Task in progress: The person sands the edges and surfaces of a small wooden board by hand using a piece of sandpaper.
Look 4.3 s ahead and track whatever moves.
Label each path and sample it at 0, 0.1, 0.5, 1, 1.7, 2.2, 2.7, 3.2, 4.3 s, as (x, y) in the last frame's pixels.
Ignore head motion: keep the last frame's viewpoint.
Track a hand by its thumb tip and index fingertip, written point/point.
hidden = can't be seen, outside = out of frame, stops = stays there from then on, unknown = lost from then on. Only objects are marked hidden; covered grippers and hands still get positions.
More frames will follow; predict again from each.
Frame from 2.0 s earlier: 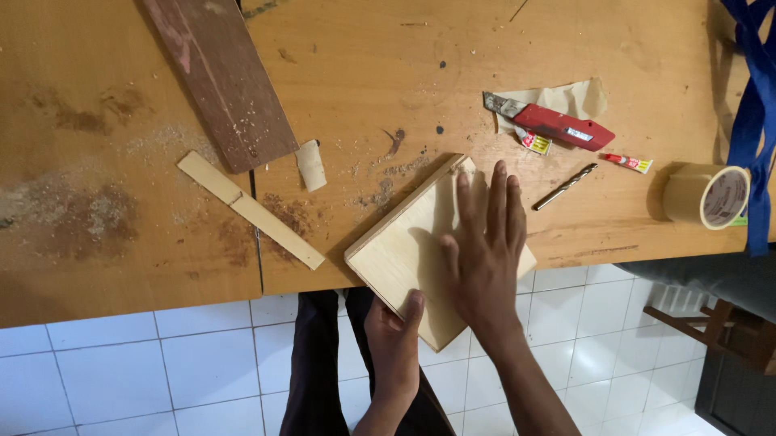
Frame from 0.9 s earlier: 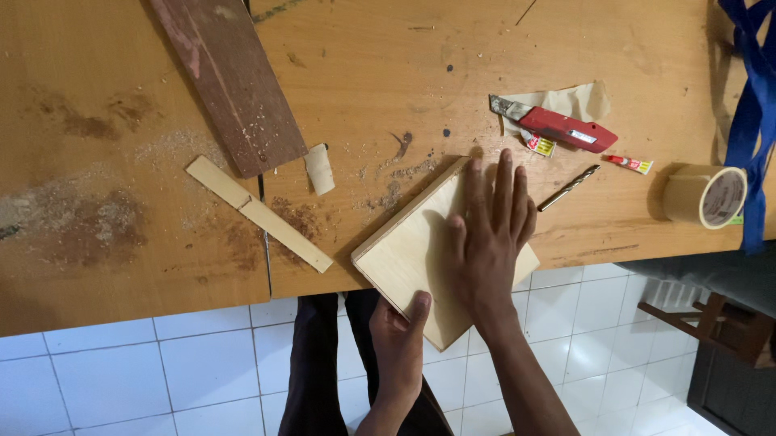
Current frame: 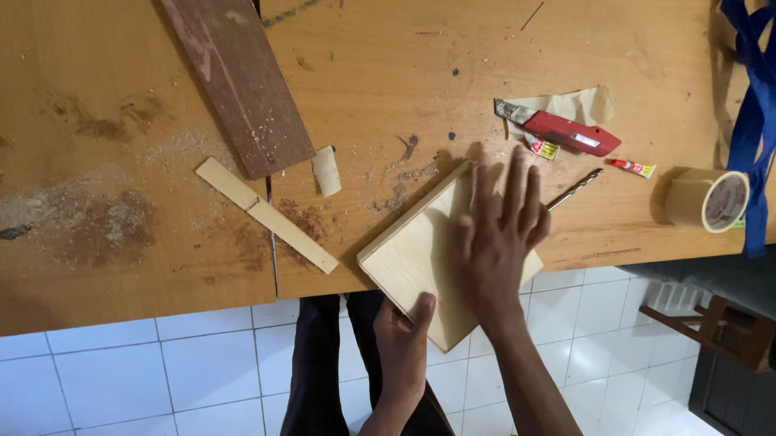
square pale wooden board: (446, 257) (446, 256) (448, 258) (448, 257) (456, 262) (407, 357) outside outside outside
thin pale wooden strip: (266, 216) (266, 216) (266, 216) (266, 216) (266, 216) (266, 216) (235, 217) (171, 90) (113, 50)
long reddish-brown plank: (233, 73) (233, 73) (233, 73) (233, 73) (233, 73) (233, 73) (233, 73) outside hidden
left hand: (431, 294)/(425, 281) (432, 294)/(425, 285) (431, 295)/(427, 283) (432, 293)/(425, 278) (435, 298)/(429, 279) (336, 375)/(347, 336) outside outside outside
right hand: (464, 217)/(484, 162) (444, 232)/(453, 175) (449, 231)/(452, 176) (476, 212)/(489, 162) (494, 211)/(523, 165) (466, 326)/(485, 266) (260, 266)/(263, 228) (210, 134)/(165, 40) (93, 45)/(106, 38)

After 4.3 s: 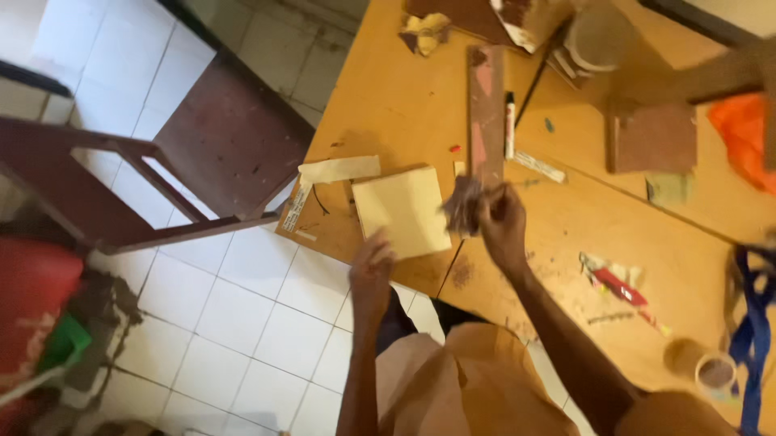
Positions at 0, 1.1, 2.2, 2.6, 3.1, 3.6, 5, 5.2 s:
square pale wooden board: (401, 214) (381, 277) (412, 201) (412, 199) (413, 201) (413, 201) (413, 201) (414, 209)
dark torn sandpaper piece: (463, 206) (422, 350) (410, 148) stops
left hand: (392, 253)/(389, 240) (419, 355)/(418, 378) (447, 212)/(459, 216) (458, 216)/(445, 218) (459, 220)/(443, 219) (455, 215)/(442, 220) stops
right hand: (483, 201)/(489, 202) (416, 401)/(424, 404) (443, 254)/(440, 244) (444, 254)/(439, 247) (441, 264)/(432, 265) (437, 255)/(445, 256) (442, 248)/(446, 244) (469, 244)/(471, 257)

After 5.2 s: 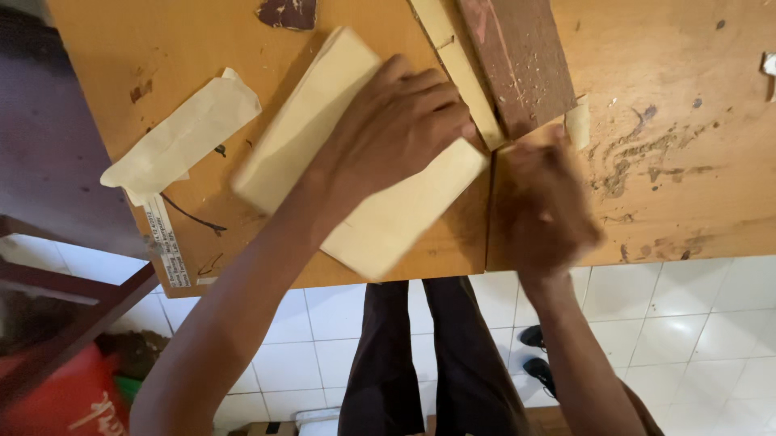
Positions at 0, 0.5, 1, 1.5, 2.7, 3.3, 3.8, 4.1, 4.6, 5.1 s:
square pale wooden board: (360, 155) (399, 224) (394, 222) (392, 221) (402, 219) (403, 218) (415, 216) stops
small folded sandpaper scrap: (464, 173) (464, 158) (448, 100) (445, 124) (478, 160) (488, 184) (502, 181) (496, 167) (524, 235) (514, 200)
left hand: (457, 119)/(443, 129) (419, 139)/(407, 147) (411, 129)/(403, 144) (399, 131)/(396, 145) (410, 123)/(398, 143) (417, 123)/(404, 143) (421, 119)/(403, 146) stops
right hand: (513, 159)/(526, 183) (459, 181)/(454, 160) (447, 131)/(443, 115) (440, 142)/(435, 126) (476, 188)/(468, 167) (492, 206)/(480, 191) (503, 205)/(490, 188) (504, 203)/(492, 183) (535, 257)/(515, 239) (536, 234)/(507, 219)

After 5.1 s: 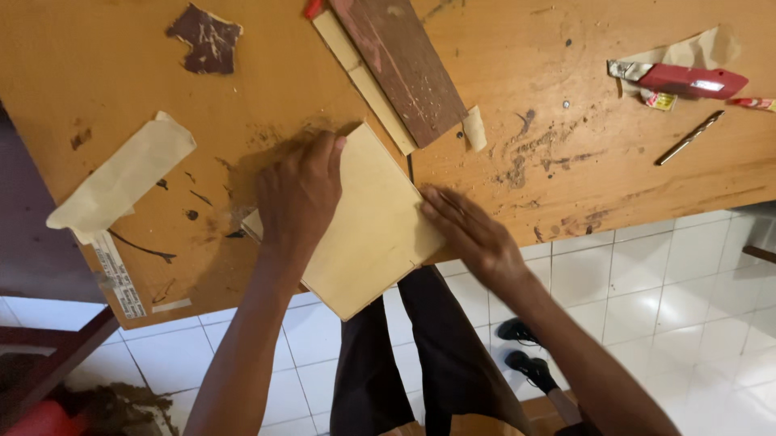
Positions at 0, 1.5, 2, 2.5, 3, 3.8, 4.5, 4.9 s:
square pale wooden board: (348, 220) (302, 309) (334, 289) (346, 278) (344, 278) (350, 283) (323, 296) (330, 293)
small folded sandpaper scrap: (426, 197) (305, 221) (294, 192) (298, 164) (298, 170) (307, 165) (301, 192) (292, 183)
left hand: (340, 141)/(330, 161) (284, 333)/(273, 316) (357, 298)/(327, 258) (371, 299)/(331, 267) (370, 299)/(337, 265) (370, 300)/(344, 272) (340, 311)/(330, 287) (350, 319)/(335, 295)
right hand: (449, 225)/(421, 215) (335, 245)/(319, 226) (335, 223)/(320, 201) (325, 208)/(306, 176) (326, 197)/(313, 179) (328, 193)/(316, 173) (319, 220)/(310, 184) (315, 222)/(301, 196)

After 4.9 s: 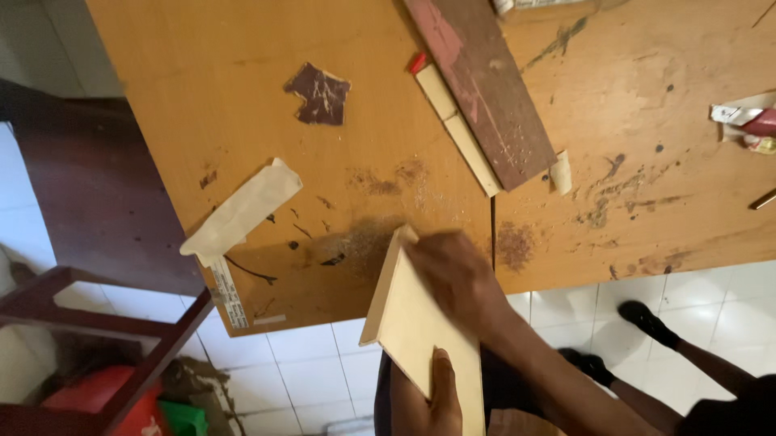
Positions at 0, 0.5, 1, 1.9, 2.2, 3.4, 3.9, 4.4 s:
square pale wooden board: (422, 329) (420, 327) (428, 330) outside hidden (318, 205) (360, 219) (360, 219)
small folded sandpaper scrap: (411, 246) (399, 283) (409, 247) hidden hidden hidden hidden hidden
left hand: (439, 353)/(420, 326) (437, 347)/(415, 324) (437, 347)/(412, 309) outside unknown
right hand: (415, 268)/(406, 247) (416, 279)/(402, 270) (415, 261)/(405, 251) unknown

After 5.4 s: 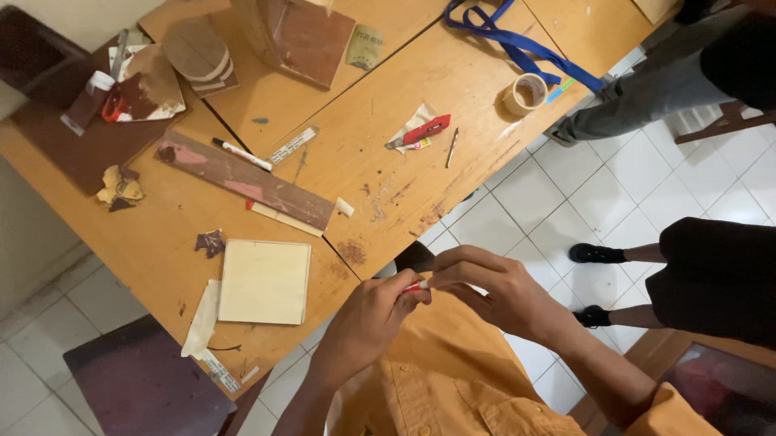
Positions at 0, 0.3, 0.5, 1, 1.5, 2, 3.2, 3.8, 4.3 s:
red and yellow glue tube: (415, 287) (415, 281) (410, 273) (416, 247) (417, 256) (404, 259) (429, 263) (438, 265) (439, 260)
small red glue cap: (438, 205) (435, 237) (432, 261) (449, 206) (442, 220) (428, 221) hidden hidden hidden
left hand: (421, 289)/(420, 300) (420, 284)/(417, 302) (415, 271)/(412, 300) (419, 245)/(429, 259) (433, 236)/(447, 248) (417, 237)/(437, 228) (430, 263)/(450, 273) (437, 268)/(451, 296) (439, 264)/(451, 297)
right hand: (444, 283)/(434, 282) (444, 272)/(436, 277) (441, 272)/(445, 266) (448, 202)/(435, 202) (447, 201)/(444, 210) (431, 201)/(429, 209) (444, 242)/(449, 236) stops

